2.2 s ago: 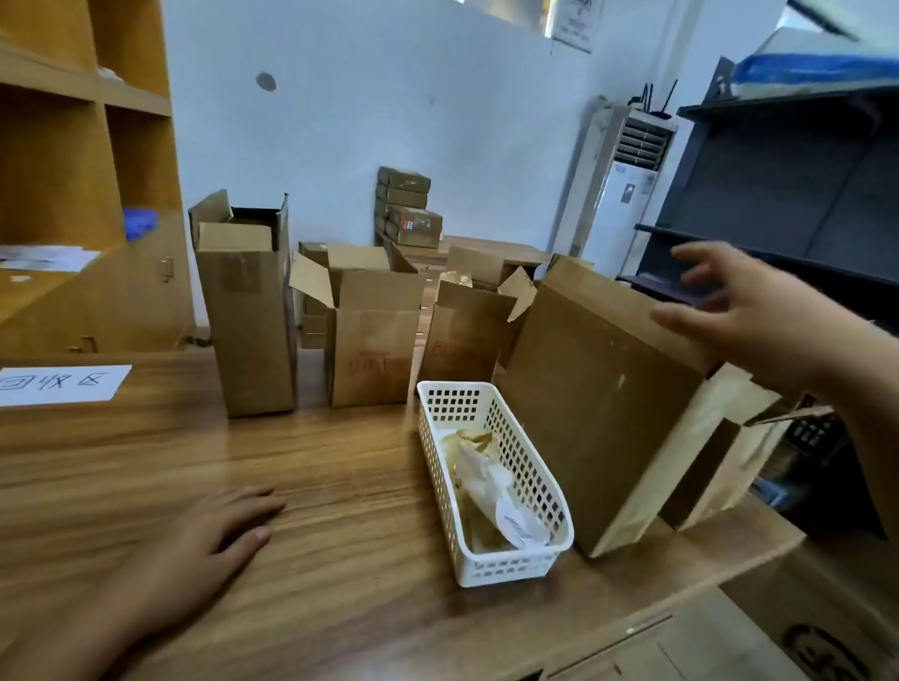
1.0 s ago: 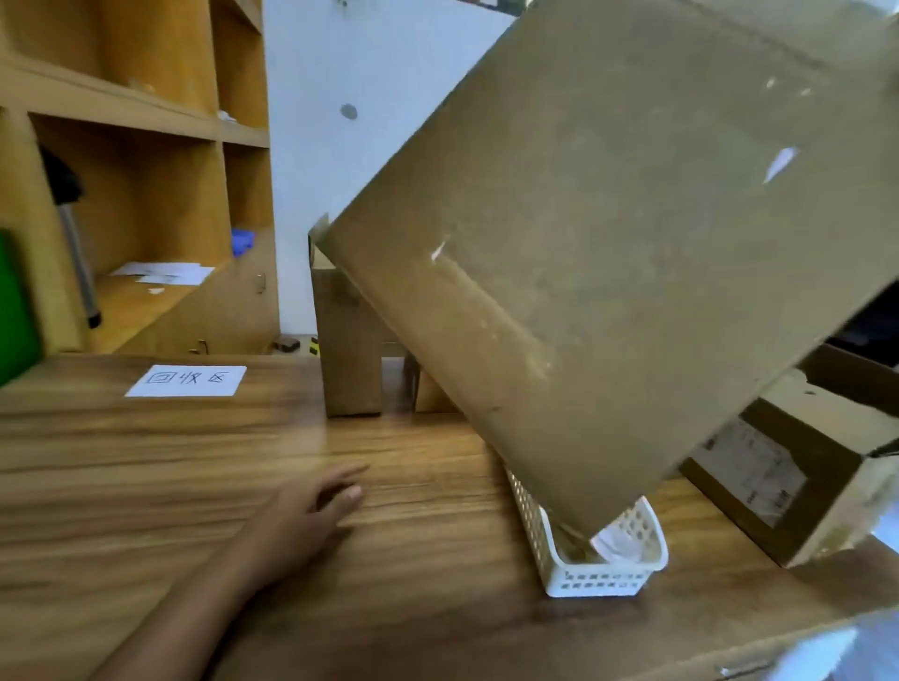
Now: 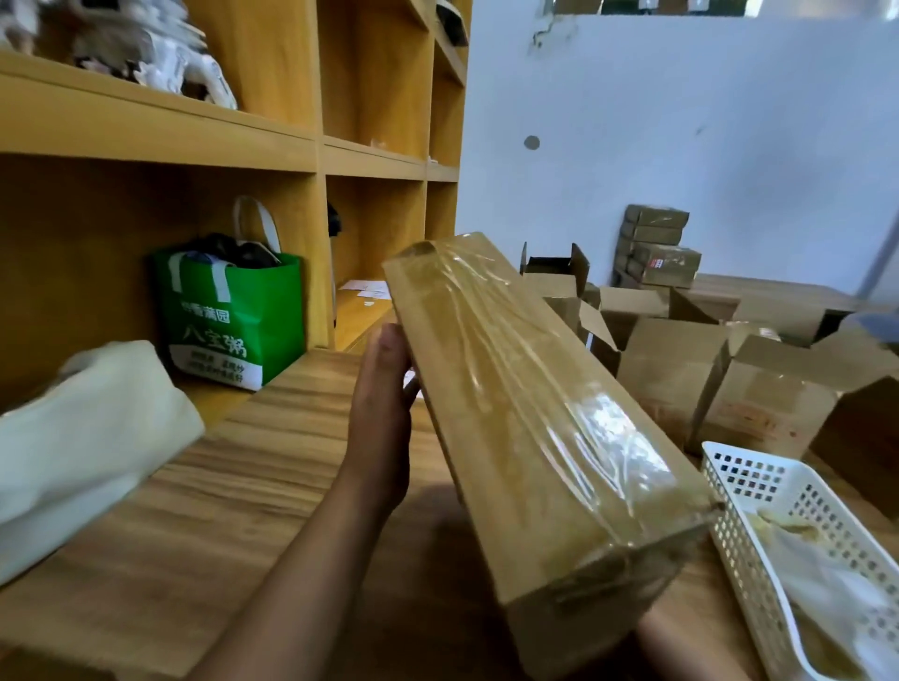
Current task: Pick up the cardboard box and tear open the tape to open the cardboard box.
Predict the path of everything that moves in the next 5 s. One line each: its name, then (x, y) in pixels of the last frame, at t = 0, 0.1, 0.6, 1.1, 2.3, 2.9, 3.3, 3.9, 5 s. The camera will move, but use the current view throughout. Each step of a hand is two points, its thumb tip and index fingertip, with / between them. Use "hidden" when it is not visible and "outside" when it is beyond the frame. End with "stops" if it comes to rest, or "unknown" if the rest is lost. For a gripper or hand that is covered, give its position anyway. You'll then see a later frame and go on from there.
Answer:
flat brown cardboard box: hidden hidden hidden hidden (495, 645) (465, 621) (441, 648) (409, 644) (449, 634)

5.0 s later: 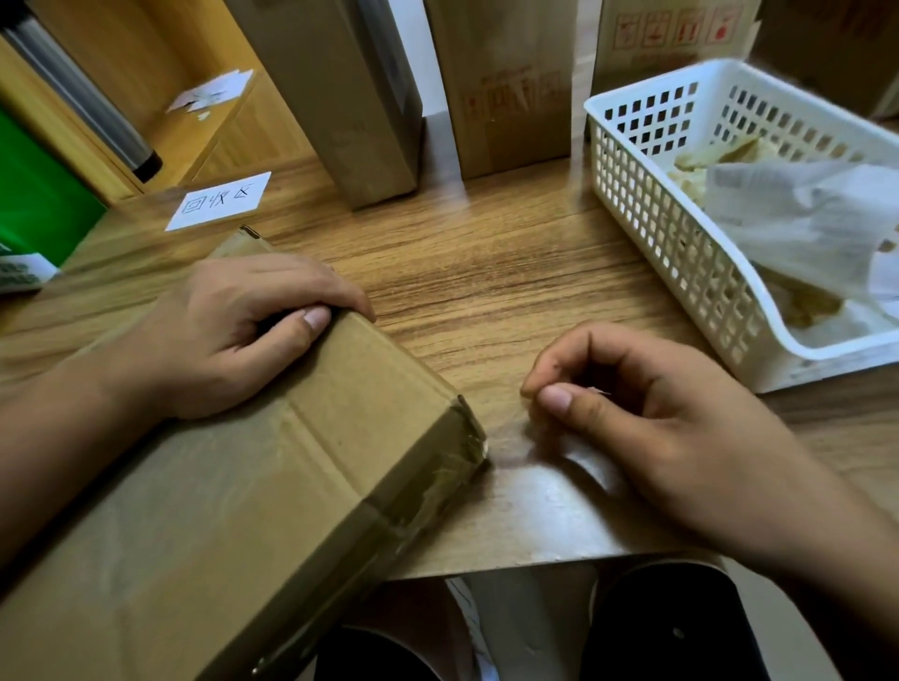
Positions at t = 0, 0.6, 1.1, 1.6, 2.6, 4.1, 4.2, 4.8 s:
flat brown cardboard box: (225, 484) (233, 486) (242, 474) (222, 466) (279, 433) (249, 441) (249, 448) (246, 430)
strip of clear packing tape: (435, 498) (417, 459) (448, 436) (438, 459) (514, 352) (519, 376) (518, 377) (570, 426)
left hand: (331, 299)/(361, 304) (310, 268)/(349, 274) (340, 271)/(392, 266) (370, 282)/(391, 288) (372, 338)/(420, 246) (388, 400)/(446, 301) (391, 438)/(452, 310) (392, 412)/(440, 296)
right hand: (534, 396)/(532, 405) (619, 390)/(611, 386) (492, 377)/(494, 362) (596, 389)/(590, 412) (561, 192)/(539, 191) (549, 362)/(516, 339) (537, 372)/(496, 338) (580, 448)/(566, 447)

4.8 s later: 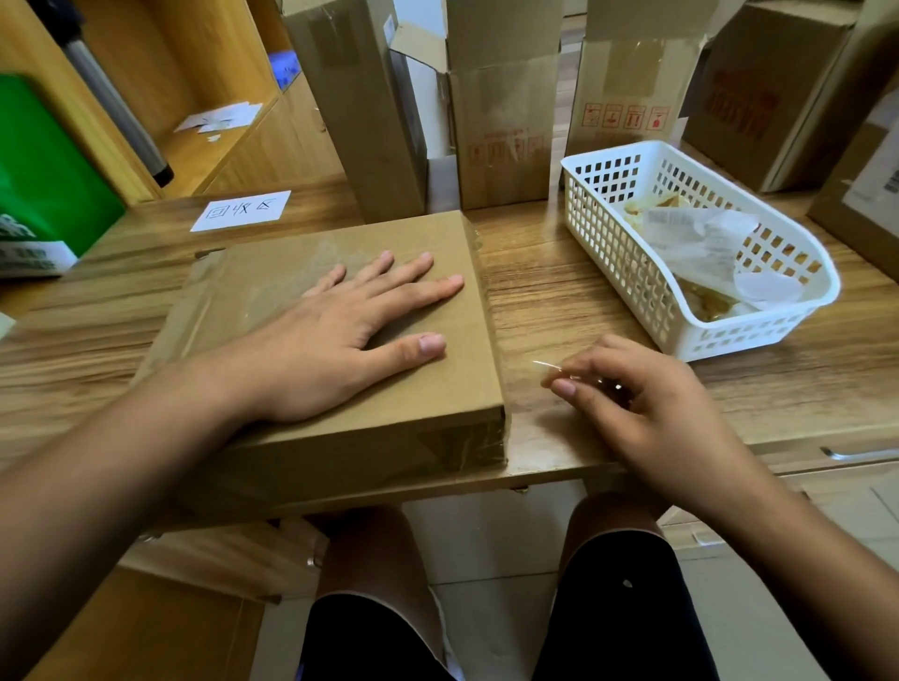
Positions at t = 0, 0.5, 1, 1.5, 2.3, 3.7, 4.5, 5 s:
flat brown cardboard box: (330, 351) (329, 357) (326, 357) (326, 356) (317, 346) (320, 351) (308, 352) (317, 349)
strip of clear packing tape: (551, 371) (562, 369) (526, 361) (562, 397) (538, 355) (545, 430) (481, 412) (380, 517)
left hand: (439, 338)/(467, 273) (443, 339)/(468, 272) (440, 335)/(465, 272) (440, 338)/(466, 272) (441, 311)/(468, 269) (453, 328)/(474, 275) (452, 329)/(474, 278) (447, 322)/(469, 271)
right hand: (557, 385)/(547, 387) (527, 389)/(529, 309) (506, 367)/(498, 349) (559, 404)/(559, 400) (499, 398)/(516, 286) (521, 454)/(532, 444) (480, 438)/(499, 444) (418, 567)/(414, 552)

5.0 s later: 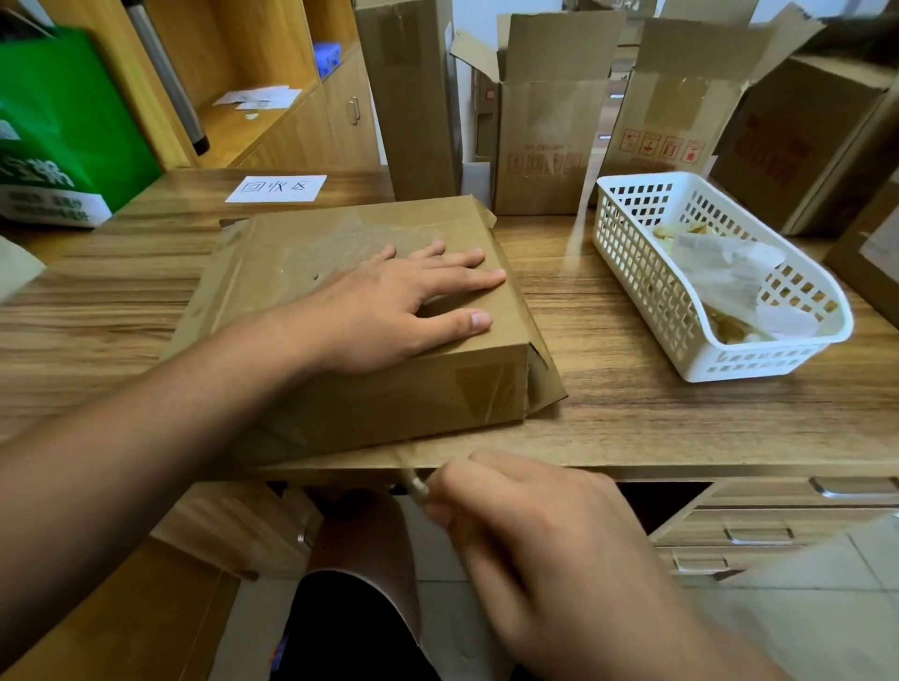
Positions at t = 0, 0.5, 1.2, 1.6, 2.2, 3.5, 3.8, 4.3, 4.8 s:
flat brown cardboard box: (358, 323) (352, 325) (338, 313) (350, 302) (363, 300) stops
strip of clear packing tape: (414, 480) (639, 325) (693, 210) (761, 190) (734, 210) (658, 250) (658, 249) (666, 236) (668, 244)
white perforated plastic basket: (719, 278) (719, 278) (719, 278) (719, 278) (719, 278) (719, 278) (701, 260) (715, 224) (758, 215)
left hand: (487, 312)/(508, 269) (494, 318)/(511, 276) (494, 314)/(521, 266) stops
right hand: (447, 530)/(443, 516) (599, 327)/(595, 349) (670, 249)/(678, 201) (721, 213)/(715, 216) (741, 167)/(717, 185) (676, 275)/(672, 280) (693, 283)/(676, 279) (707, 250)/(697, 265) (724, 239)/(695, 232)

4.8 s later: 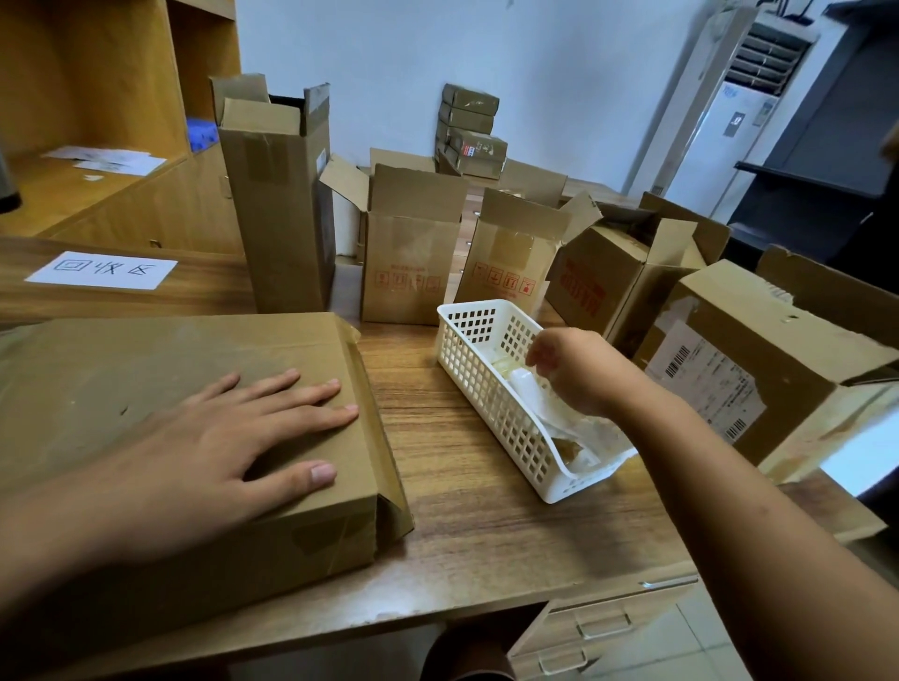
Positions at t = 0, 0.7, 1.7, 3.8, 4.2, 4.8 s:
flat brown cardboard box: (176, 452) (161, 448) (160, 463) (47, 238) (45, 116) (224, 223)
left hand: (323, 475)/(366, 398) (340, 454)/(369, 387) (309, 451)/(327, 381) (64, 441)/outside outside (56, 420)/(21, 49)
right hand: (550, 368)/(528, 359) (399, 370)/(392, 322) (371, 527)/(383, 426) (247, 309)/(244, 127) unknown

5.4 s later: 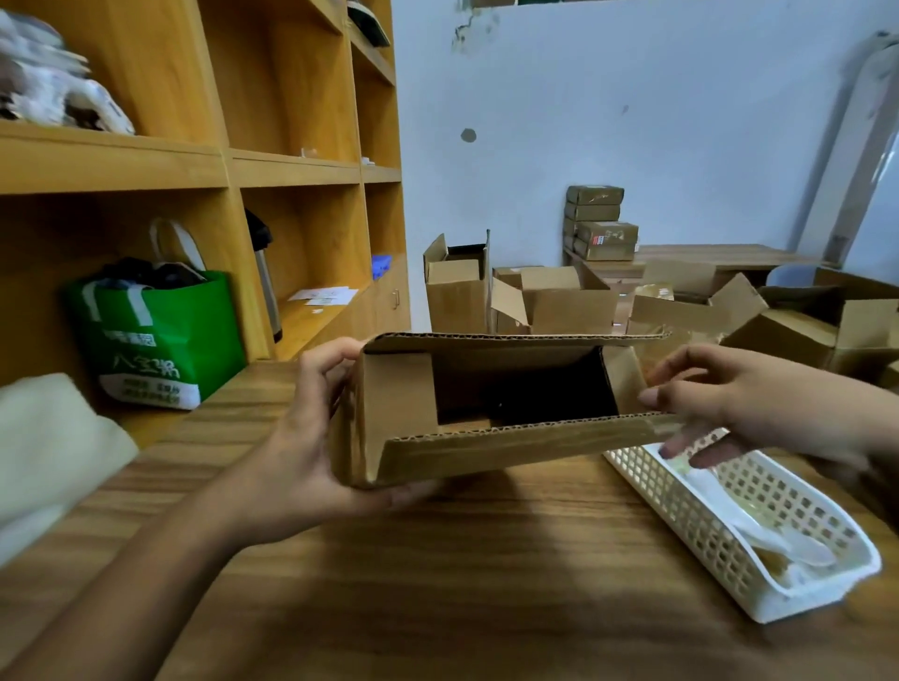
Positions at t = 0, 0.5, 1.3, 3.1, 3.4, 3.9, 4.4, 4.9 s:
flat brown cardboard box: (499, 407) (500, 447) (505, 428) (520, 413) (503, 400) (455, 415) (452, 451) (488, 586)
left hand: (411, 503)/(378, 343) (411, 560)/(382, 376) (410, 523)/(378, 377) unknown
right hand: (635, 403)/(634, 384) (606, 450)/(595, 423) (707, 395)/(659, 407) (353, 557)/(307, 499) (406, 555)/(342, 472) (663, 420)/(679, 302) (605, 367)/(606, 329) (568, 481)/(585, 435)

